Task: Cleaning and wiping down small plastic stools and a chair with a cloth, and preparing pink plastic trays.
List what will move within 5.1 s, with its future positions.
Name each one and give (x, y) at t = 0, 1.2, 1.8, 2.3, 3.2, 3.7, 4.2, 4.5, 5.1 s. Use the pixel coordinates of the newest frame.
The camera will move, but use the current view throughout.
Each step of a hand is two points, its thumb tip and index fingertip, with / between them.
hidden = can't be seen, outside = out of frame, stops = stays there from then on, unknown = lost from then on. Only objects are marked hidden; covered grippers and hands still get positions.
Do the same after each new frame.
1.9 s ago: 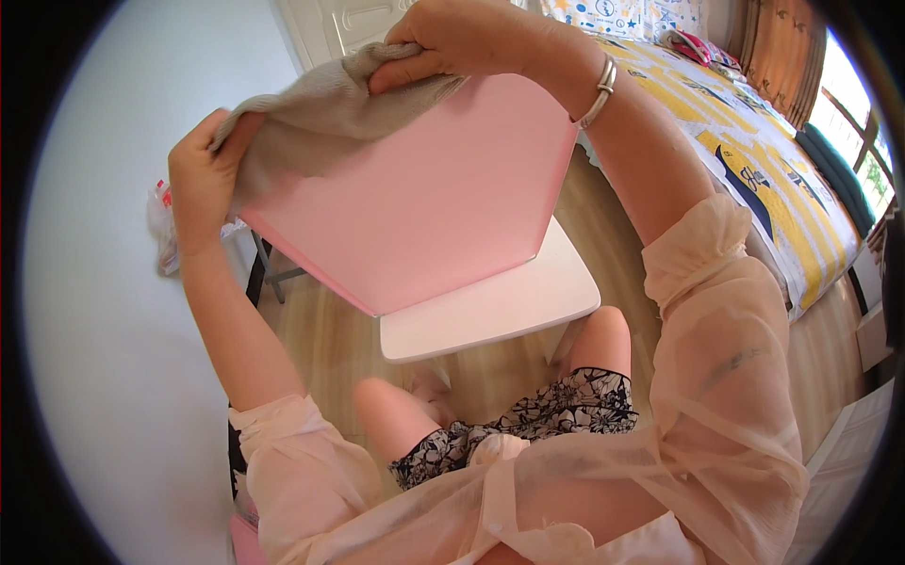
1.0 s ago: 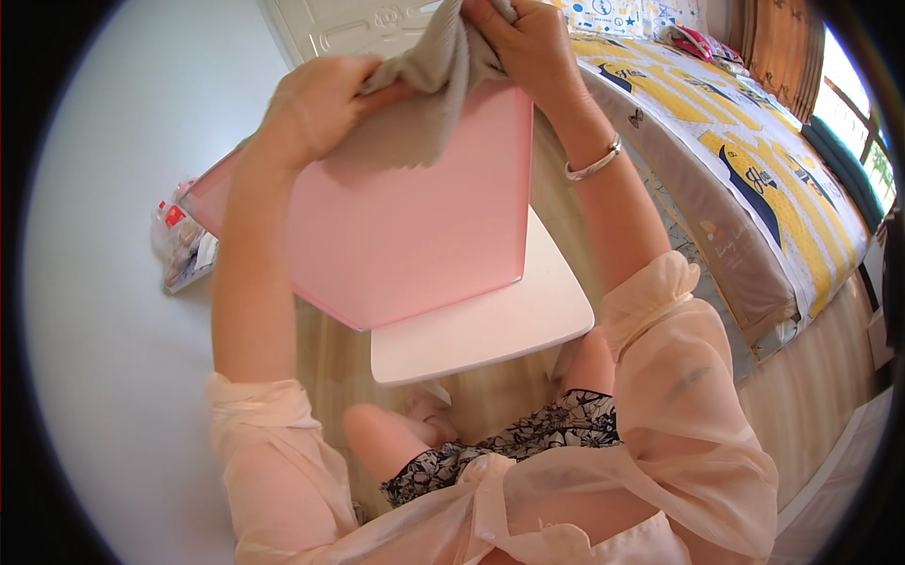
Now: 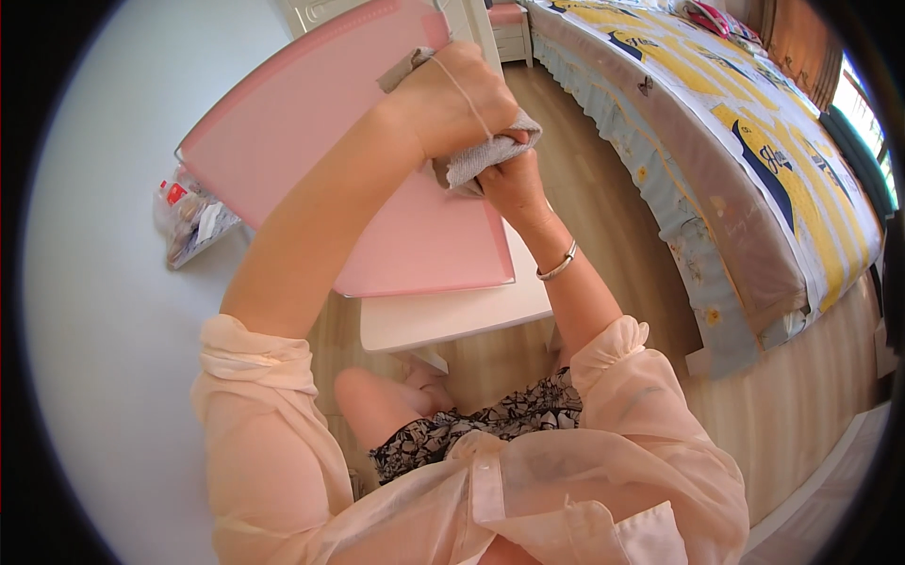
grey cleaning cloth: (478, 153) (345, 162) (479, 137) (522, 136) (299, 58) (272, 138) (392, 96) (477, 180) (291, 380)
pink plastic tray panel: (353, 162) (395, 242) (388, 239) (377, 236) (361, 186) (340, 222) (352, 219) (300, 208) (209, 356)
left hand: (496, 119)/(467, 116) (290, 172)/(272, 187) (397, 149)/(375, 155) (573, 156)/(573, 152) (154, 62)/(150, 120) (216, 114)/(209, 146) (317, 54)/(285, 79) (491, 84)/(432, 47) (282, 443)/(282, 447)
right hand: (466, 153)/(468, 149) (409, 136)/(454, 116) (574, 120)/(578, 111) (548, 233)/(551, 220) (484, 27)/(501, 24) (293, 70)/(300, 40) (461, 84)/(472, 71) (494, 202)/(492, 195) (350, 288)/(325, 286)

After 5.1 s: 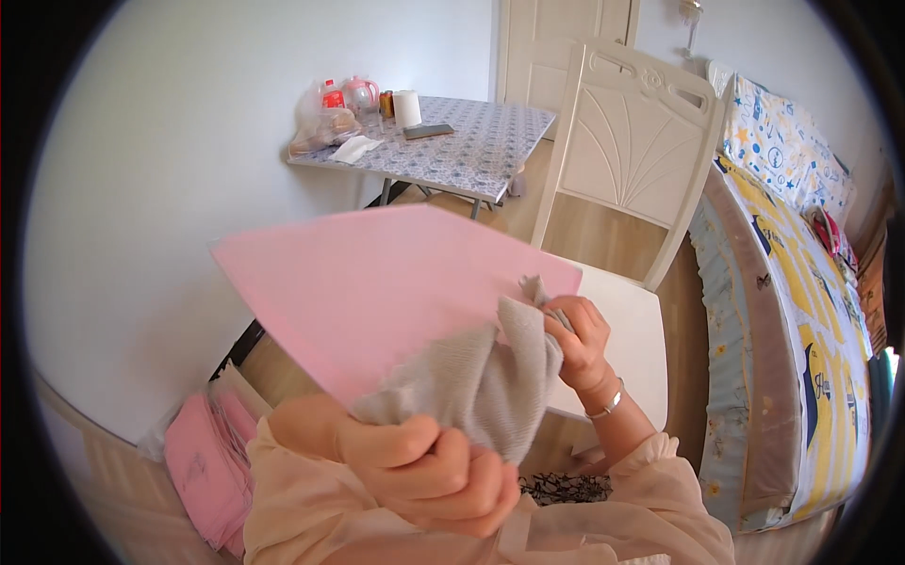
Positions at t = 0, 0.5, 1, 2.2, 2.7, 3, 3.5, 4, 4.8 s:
grey cleaning cloth: (474, 381) (431, 225) (426, 205) (468, 358) (466, 369) (440, 397) (414, 399) (416, 397) (398, 402)
pink plastic tray panel: (389, 297) (399, 191) (407, 171) (472, 170) stops
left hand: (482, 453)/(491, 460) (404, 251)/(407, 248) (418, 225)/(409, 218) (439, 334)/(441, 333) (422, 371)/(435, 367) (378, 407)/(388, 402) (323, 500)/(326, 498) (430, 520)/(431, 520) outside
right hand: (545, 326)/(536, 312) (487, 215)/(474, 200) (472, 204)/(465, 186) (461, 337)/(456, 335) (471, 345)/(465, 345) (460, 367)/(454, 373) (412, 373)/(416, 375) (415, 371)/(413, 375) (400, 379)/(389, 391)

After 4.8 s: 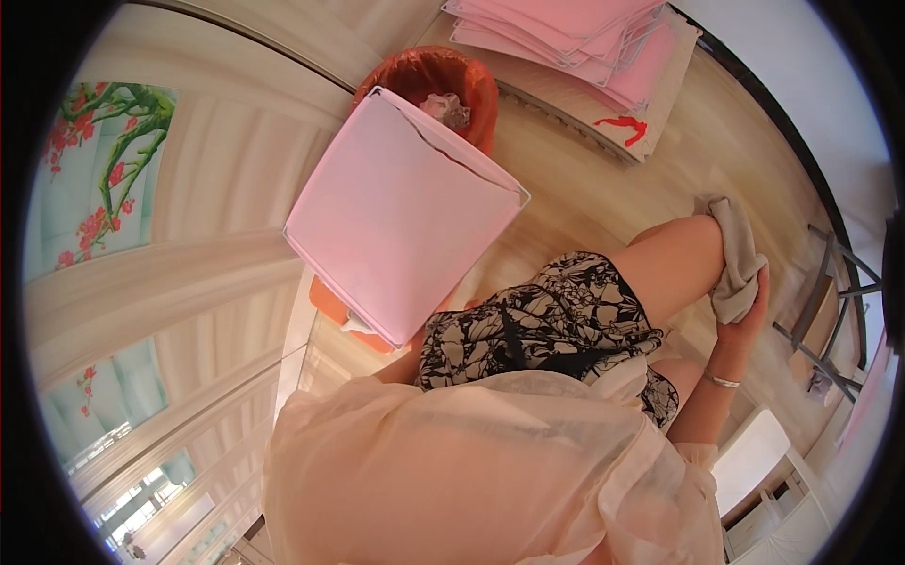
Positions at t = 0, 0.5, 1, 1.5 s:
grey cleaning cloth: (735, 257) (612, 227) (515, 251) (572, 276)
pink plastic tray panel with a crack: (403, 215) (403, 215) (406, 217) (445, 201)
left hand: (440, 350)/(446, 358) (417, 361)/(428, 364) (438, 345)/(447, 346) (411, 364)/(418, 371)
right hand: (761, 270)/(748, 249) (591, 205)/(601, 183) (502, 214)/(506, 215) (572, 208)/(571, 200)

